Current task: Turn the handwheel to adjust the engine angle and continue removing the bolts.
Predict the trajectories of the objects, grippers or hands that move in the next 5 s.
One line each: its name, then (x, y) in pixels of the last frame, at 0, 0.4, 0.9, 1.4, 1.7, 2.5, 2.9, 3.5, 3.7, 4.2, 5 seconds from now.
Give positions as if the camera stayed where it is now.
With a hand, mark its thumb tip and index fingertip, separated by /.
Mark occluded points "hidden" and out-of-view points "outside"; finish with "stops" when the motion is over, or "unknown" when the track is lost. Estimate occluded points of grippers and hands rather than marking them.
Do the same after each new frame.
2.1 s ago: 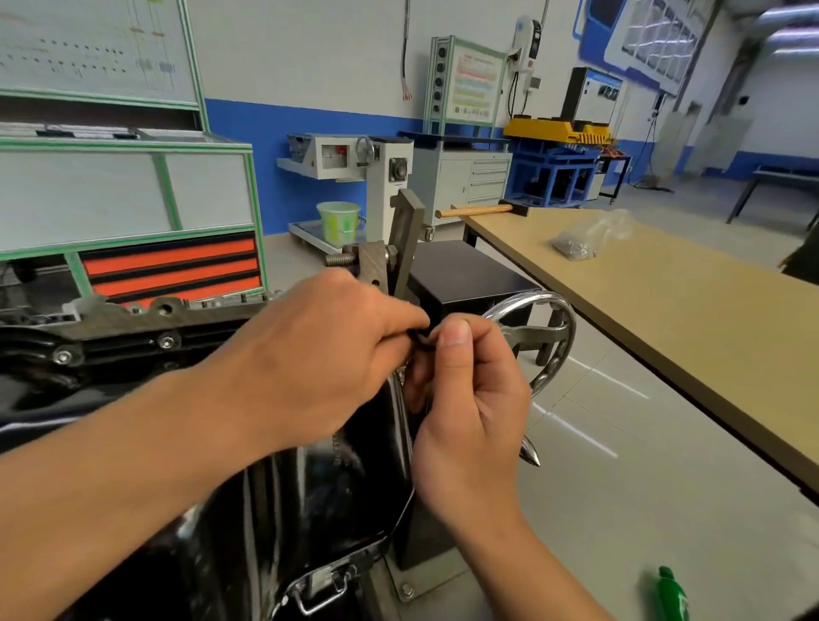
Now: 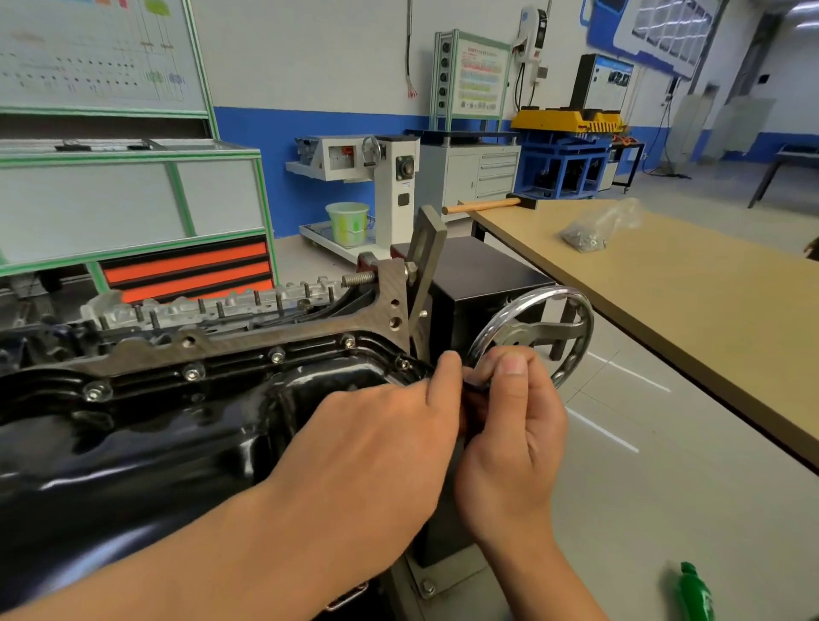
black L-shaped hex key: (471, 388) (466, 397) (463, 399) (469, 416) (473, 399) (472, 414) (469, 434) (461, 414) (448, 408) (418, 321) (410, 271)
chrome handwheel: (531, 341) (531, 341) (531, 341) (531, 341) (531, 341) (531, 341) (523, 352) (523, 351) (525, 346) (525, 348) (520, 354)
engine with black oil pan: (192, 461) (192, 461) (192, 461) (192, 461) (192, 461) (192, 461) (192, 461) (226, 413) (268, 459) (288, 414) (248, 437)
left hand: (448, 382)/(456, 358) (445, 396)/(458, 368) (438, 406)/(446, 388) (443, 419)/(447, 427) (478, 396)/(473, 389) (465, 395)/(466, 391) (453, 387)/(463, 395) (442, 369)/(447, 379) (454, 370)/(455, 366) (438, 327)/(438, 328) (428, 303)/(416, 308)
right hand: (506, 358)/(471, 391) (502, 369)/(469, 400) (491, 367)/(462, 398) (485, 417)/(472, 386) (484, 415)/(481, 368) (473, 403)/(479, 398) (519, 415)/(516, 449) (590, 323)/(584, 330) (504, 343)/(507, 391) (558, 309)/(549, 327) (519, 441)/(530, 440)

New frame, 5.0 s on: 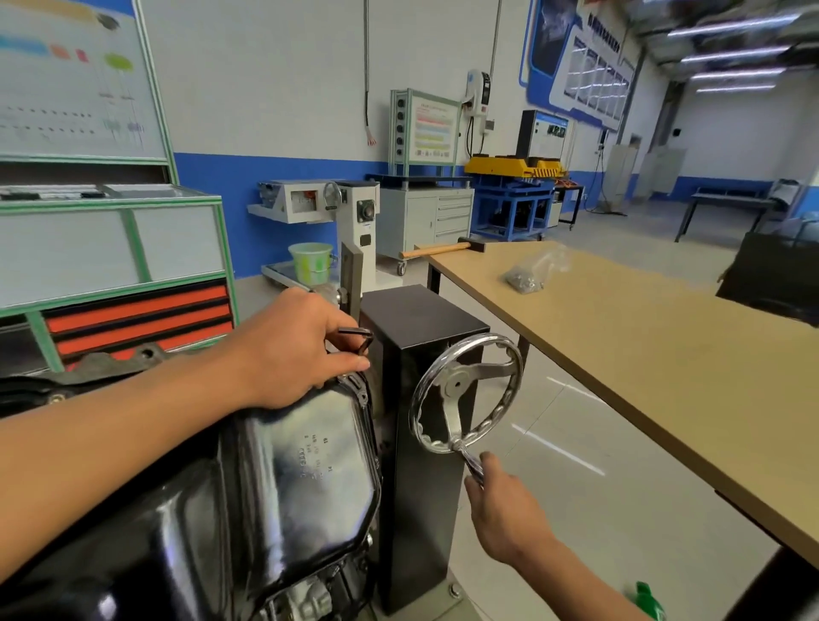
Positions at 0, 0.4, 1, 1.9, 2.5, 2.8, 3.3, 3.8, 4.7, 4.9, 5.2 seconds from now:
black L-shaped hex key: (354, 333) (375, 339) (404, 347) (410, 359) (405, 361) (408, 363) (409, 352) (407, 357) (407, 356) (408, 358) (406, 350)
chrome handwheel: (466, 393) (489, 374) stops
engine with black oil pan: (205, 493) (173, 523) stops
left hand: (370, 360)/(360, 365) (370, 364)/(357, 361) (384, 374)/(382, 370) (373, 372)/(386, 370) (376, 379)/(379, 376) (380, 382)/(375, 369) (388, 381)/(378, 363) (387, 382)/(374, 368) (380, 376)/(370, 363) (381, 379)/(403, 364) (381, 375)/(373, 368)
right hand: (464, 477)/(476, 474) (356, 345)/(369, 328) (386, 349)/(377, 343) (388, 356)/(382, 330) (391, 354)/(376, 340) (389, 357)/(388, 350) (392, 354)/(389, 358) (389, 353)/(386, 352) (386, 354)/(377, 343) (387, 354)/(376, 351) (388, 354)/(382, 344)

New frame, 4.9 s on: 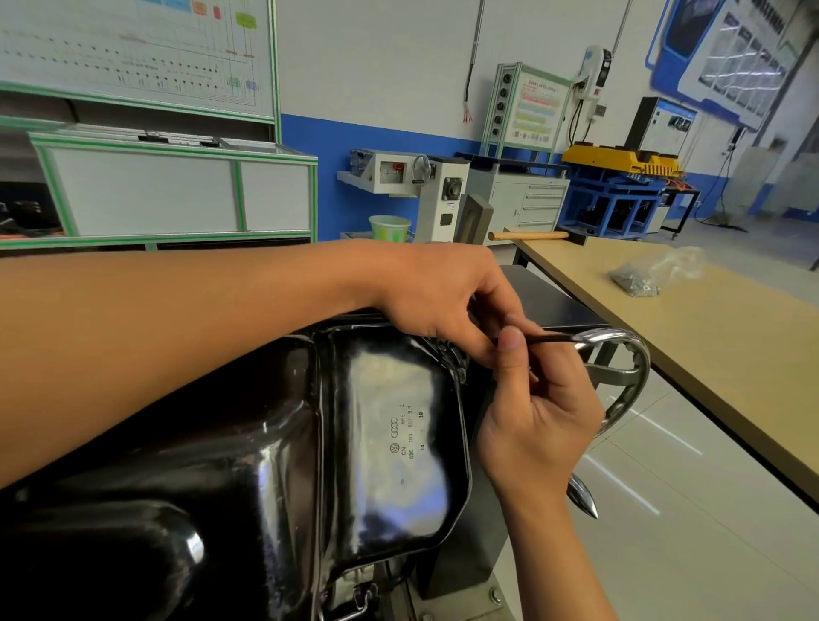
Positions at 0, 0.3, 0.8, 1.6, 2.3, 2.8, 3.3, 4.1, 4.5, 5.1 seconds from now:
black L-shaped hex key: (537, 338) (536, 328) (535, 334) (539, 335) (536, 338) (534, 338) (530, 338) (539, 353) (531, 357) (640, 378)
left hand: (496, 357)/(521, 345) (495, 353)/(491, 342) (497, 356)/(486, 345) (491, 352)/(497, 359) (500, 361)/(481, 343) (497, 362)/(480, 342) (451, 361)/(461, 365) (493, 353)/(501, 351) (469, 381)/(484, 372) (471, 318)/(500, 313)
right hand: (515, 329)/(507, 322) (515, 329)/(508, 316) (516, 331)/(510, 319) (519, 330)/(507, 322) (514, 326)/(510, 321) (511, 329)/(509, 317) (516, 332)/(507, 324) (516, 332)/(508, 326) (511, 337)/(503, 334) (683, 355)/(631, 365)

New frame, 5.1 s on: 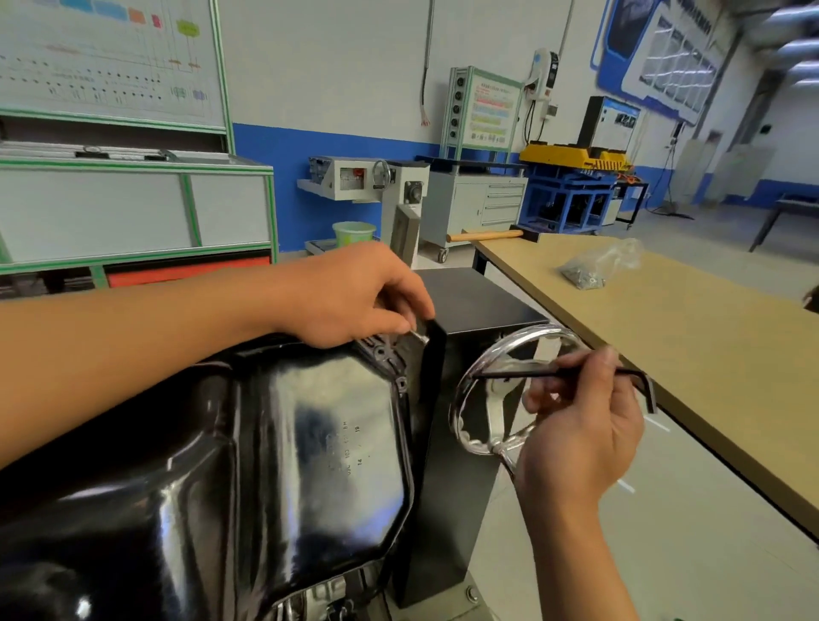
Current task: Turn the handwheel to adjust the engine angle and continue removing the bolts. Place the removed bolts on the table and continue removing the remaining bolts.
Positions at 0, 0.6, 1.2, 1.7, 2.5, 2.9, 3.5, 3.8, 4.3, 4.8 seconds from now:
black L-shaped hex key: (561, 373) outside outside (581, 266) (367, 312) (378, 327) (396, 328) (386, 330) (392, 309) (374, 298)
small silver bolt: (418, 337) outside outside hidden hidden hidden hidden hidden hidden hidden
left hand: (407, 325)/(435, 318) outside outside (510, 300)/(539, 299) (326, 324)/(363, 306) (329, 324)/(363, 307) (321, 311)/(355, 322) (355, 329)/(378, 325) (376, 316)/(346, 310) (364, 316)/(337, 318)
right hand: (598, 348)/(550, 361) outside outside (538, 242)/(528, 257) (392, 306)/(387, 299) (387, 324)/(387, 309) (369, 319)/(368, 309) (356, 322)/(351, 307) (350, 300)/(354, 292) (347, 310)/(351, 303)

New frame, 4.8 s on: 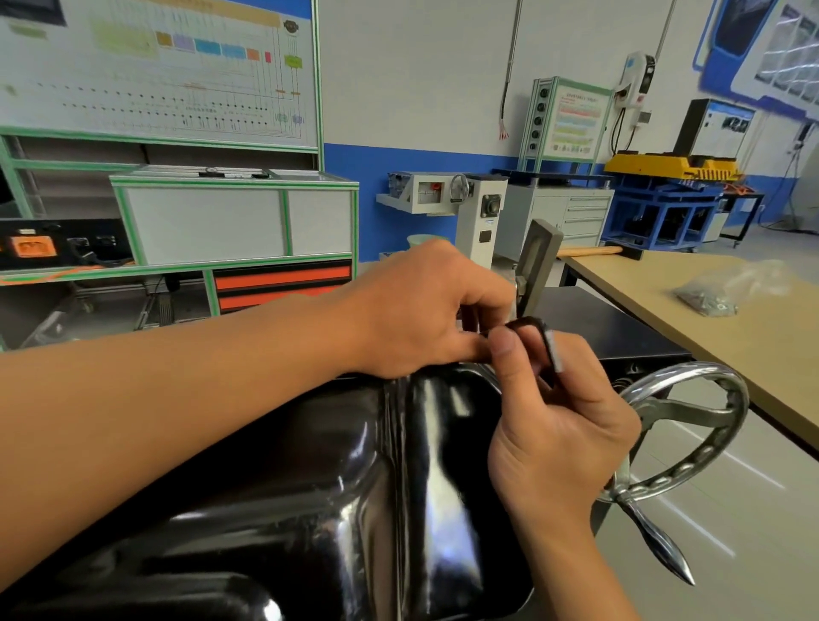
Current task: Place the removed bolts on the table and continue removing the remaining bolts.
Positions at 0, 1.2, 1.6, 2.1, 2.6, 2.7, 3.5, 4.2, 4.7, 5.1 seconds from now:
black L-shaped hex key: (525, 324) (543, 347) (517, 355) (533, 358) (515, 332) (512, 340) (548, 356) (564, 338) (557, 328) (558, 324)
left hand: (505, 342)/(478, 342) (511, 345)/(498, 342) (505, 359)/(529, 358) (508, 353)/(488, 345) (511, 352)/(472, 334) (500, 351)/(466, 335) (513, 354)/(510, 341) (503, 346)/(520, 331) (512, 335)/(509, 335) (512, 340)/(535, 317)
right hand: (499, 335)/(505, 328) (504, 340)/(507, 326) (503, 345)/(505, 327) (505, 349)/(511, 328) (497, 345)/(504, 332) (493, 346)/(497, 337) (510, 334)/(516, 322) (529, 319)/(563, 306) (525, 327)/(557, 291) (535, 326)/(586, 295)

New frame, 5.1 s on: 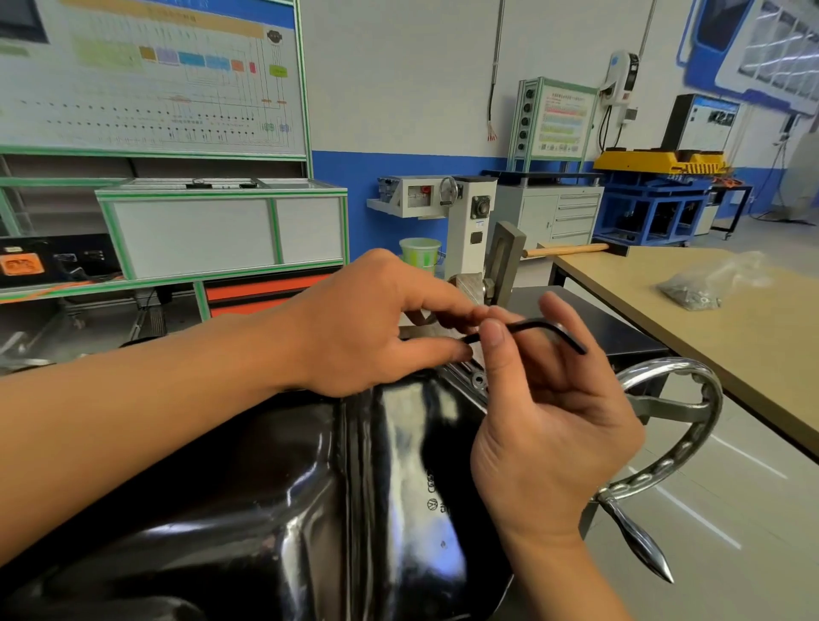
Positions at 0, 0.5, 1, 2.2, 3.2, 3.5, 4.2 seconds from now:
black L-shaped hex key: (514, 327) (494, 317) (507, 312) (511, 312) (507, 325) (512, 328) (496, 330)
left hand: (471, 344)/(495, 319) (469, 339)/(451, 337) (466, 338)/(496, 320) (455, 332)/(466, 340) (459, 352)/(480, 338) (459, 351)/(452, 346) (455, 362)/(435, 354)
right hand: (489, 329)/(540, 296) (462, 327)/(495, 323) (486, 331)/(477, 317) (471, 320)/(499, 302) (489, 336)/(496, 298) (488, 320)/(507, 303) (477, 327)/(487, 305)

